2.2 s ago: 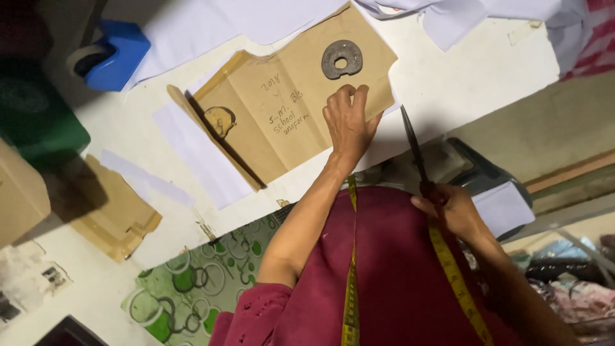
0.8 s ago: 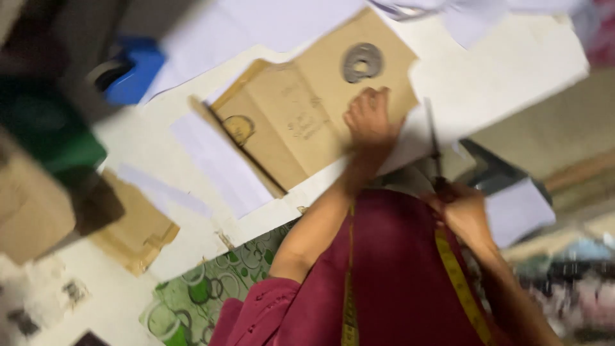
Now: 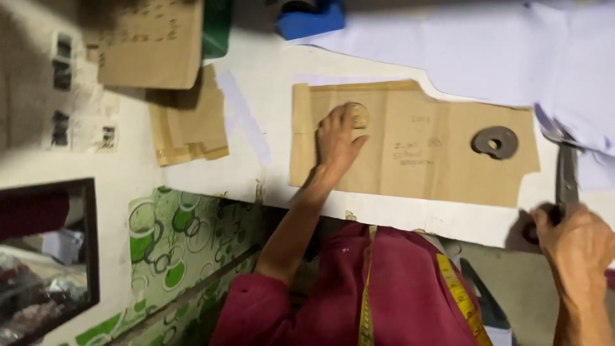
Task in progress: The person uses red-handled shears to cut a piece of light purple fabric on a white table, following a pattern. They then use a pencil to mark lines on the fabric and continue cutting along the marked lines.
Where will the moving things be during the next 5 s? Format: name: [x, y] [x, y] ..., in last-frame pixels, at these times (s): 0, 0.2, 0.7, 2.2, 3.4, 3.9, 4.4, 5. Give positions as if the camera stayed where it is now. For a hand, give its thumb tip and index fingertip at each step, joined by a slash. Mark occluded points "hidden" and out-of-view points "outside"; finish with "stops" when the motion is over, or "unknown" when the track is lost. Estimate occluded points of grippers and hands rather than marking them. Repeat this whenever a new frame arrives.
brown paper pattern labeled school uniform: [413, 144] [413, 144] [413, 144] [310, 106] [234, 109] stops
dark metal ring weight: [494, 143] [493, 141] [494, 133] hidden [300, 69] stops
round tan weight: [357, 116] [358, 114] [326, 97] hidden hidden hidden hidden hidden
cut light purple fabric piece: [336, 79] [336, 79] [336, 79] [336, 79] [336, 79] [336, 79] [336, 79] [386, 146]
left hand: [367, 138]/[348, 105] [364, 130]/[351, 103] [329, 106]/[313, 86] [208, 112]/[209, 116] [409, 184]/[404, 182] [485, 202]/[483, 196] [505, 174]/[499, 165] [507, 158]/[510, 159]
right hand: [529, 211]/[561, 213] [477, 164]/[506, 135] [472, 142]/[485, 117] [432, 143]/[438, 136] unknown

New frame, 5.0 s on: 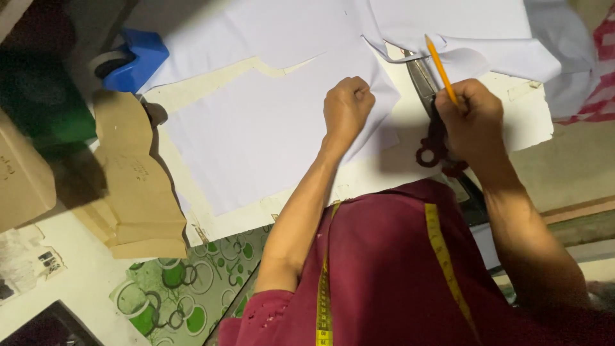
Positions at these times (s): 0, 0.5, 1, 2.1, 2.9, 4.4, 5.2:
yellow pencil: [441, 71] [382, 85] [353, 126] [385, 103] [427, 106] [394, 105] [435, 109]
left hand: [359, 101]/[361, 102] [352, 105]/[353, 102] [329, 125]/[291, 98] [371, 118]/[361, 99] [205, 149]/[182, 142] [337, 125]/[337, 126] [295, 133]/[293, 128]
right hand: [442, 97]/[445, 106] [369, 110]/[374, 106] [363, 133]/[361, 120] [404, 114]/[395, 111] [447, 121]/[434, 106] [412, 118]/[407, 108] [460, 121]/[450, 113]

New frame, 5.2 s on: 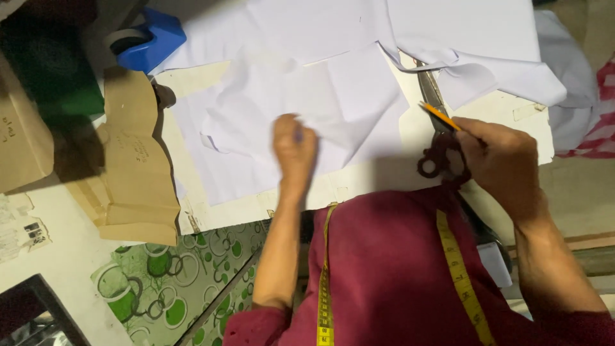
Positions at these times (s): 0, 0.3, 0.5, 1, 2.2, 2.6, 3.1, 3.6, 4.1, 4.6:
cut light purple fabric piece: [288, 115] [290, 117] [289, 121] [294, 124] [295, 123] [291, 122] [286, 126] [293, 119] [290, 117] [282, 126]
yellow pencil: [443, 118] [443, 118] [442, 120] [442, 120] [426, 113] [405, 119] [427, 102] [388, 116] [260, 118] [393, 122]
left hand: [303, 129]/[301, 123] [274, 131]/[263, 115] [392, 110]/[386, 114] [380, 116]/[377, 117] [366, 122]/[368, 122] [354, 137]/[353, 140] [356, 138]/[355, 137] [235, 156]/[223, 162] [253, 142]/[250, 142] [288, 143]/[259, 138]
right hand: [466, 131]/[457, 123] [466, 134]/[453, 124] [457, 131]/[444, 118] [466, 136]/[451, 125] [448, 130]/[439, 117] [421, 141]/[417, 129] [446, 117]/[440, 115] [374, 134]/[382, 131] [282, 130]/[291, 123] [381, 145]/[389, 150]

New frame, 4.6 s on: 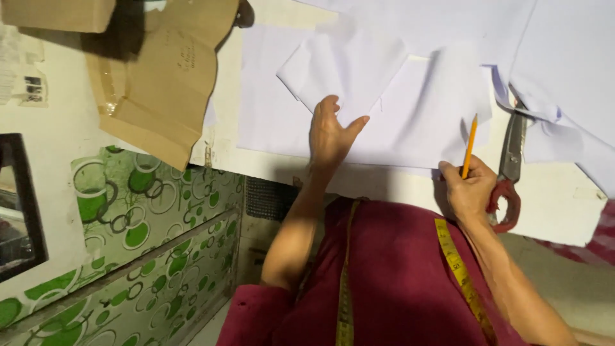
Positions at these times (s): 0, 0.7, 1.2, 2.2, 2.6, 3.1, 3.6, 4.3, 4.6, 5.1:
cut light purple fabric piece: [365, 101] [369, 105] [369, 99] [357, 105] [351, 103] [354, 100] [378, 105] [349, 108] [340, 109] [318, 47]
yellow pencil: [470, 148] [475, 155] [486, 155] [474, 123] [544, 143] [524, 174] [518, 197] [433, 152] [433, 140] [406, 118]
left hand: [364, 121]/[337, 102] [318, 90]/[315, 86] [383, 125]/[388, 103] [311, 112]/[294, 85] [310, 104]/[293, 80] [418, 96]/[426, 100] [434, 102]/[435, 101] [380, 79]/[384, 50] [364, 79]/[360, 70] [307, 24]/[314, 6]
right hand: [445, 164]/[451, 171] [453, 168]/[449, 180] [462, 170]/[461, 172] [458, 141]/[481, 133] [534, 162]/[523, 163] [511, 183]/[507, 194] [511, 203]/[495, 212] [415, 158]/[430, 174] [433, 150]/[435, 165] [393, 119]/[395, 121]

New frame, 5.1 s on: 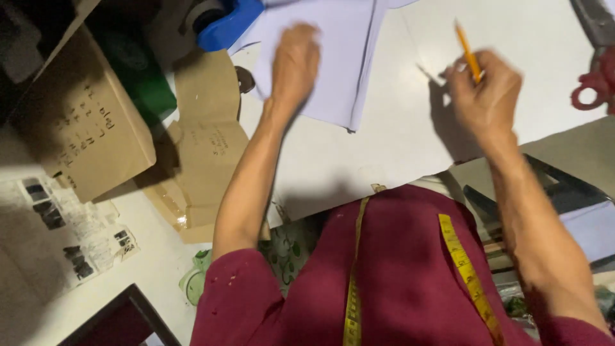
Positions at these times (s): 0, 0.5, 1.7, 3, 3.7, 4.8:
cut light purple fabric piece: [332, 53] [349, 64] [356, 70] [364, 56] stops
yellow pencil: [468, 53] [403, 87] [345, 108] [452, 107] [394, 92] [408, 100]
left hand: [311, 40]/[310, 20] [361, 106]/[347, 76] [332, 107]/[335, 107] [342, 98]/[348, 82] [353, 83]/[359, 57] [353, 84]/[361, 58]
right hand: [454, 63]/[456, 63] [406, 100]/[405, 96] [357, 129]/[354, 110] [452, 84]/[432, 108] [373, 87]/[377, 91] [386, 95]/[391, 98]

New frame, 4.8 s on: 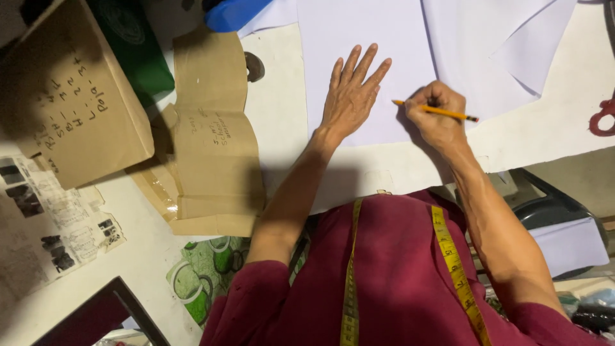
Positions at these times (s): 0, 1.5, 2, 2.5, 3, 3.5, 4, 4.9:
cut light purple fabric piece: [394, 58] [386, 78] [395, 73] [408, 77] [394, 81] [387, 80] stops
yellow pencil: [435, 111] [425, 137] [445, 159] [390, 164] [382, 152] [387, 147] stops
left hand: [375, 86]/[387, 60] [341, 134]/[341, 137] [344, 61]/[350, 65] [365, 21]/[374, 13] [352, 99]/[346, 102] [330, 140]/[329, 150] [331, 139]/[331, 146] [338, 135]/[333, 135]
right hand: [412, 103]/[418, 107] [392, 134]/[396, 122] [423, 138]/[415, 139] [367, 152]/[365, 149] [371, 138]/[366, 140] [366, 139]/[367, 137] stops

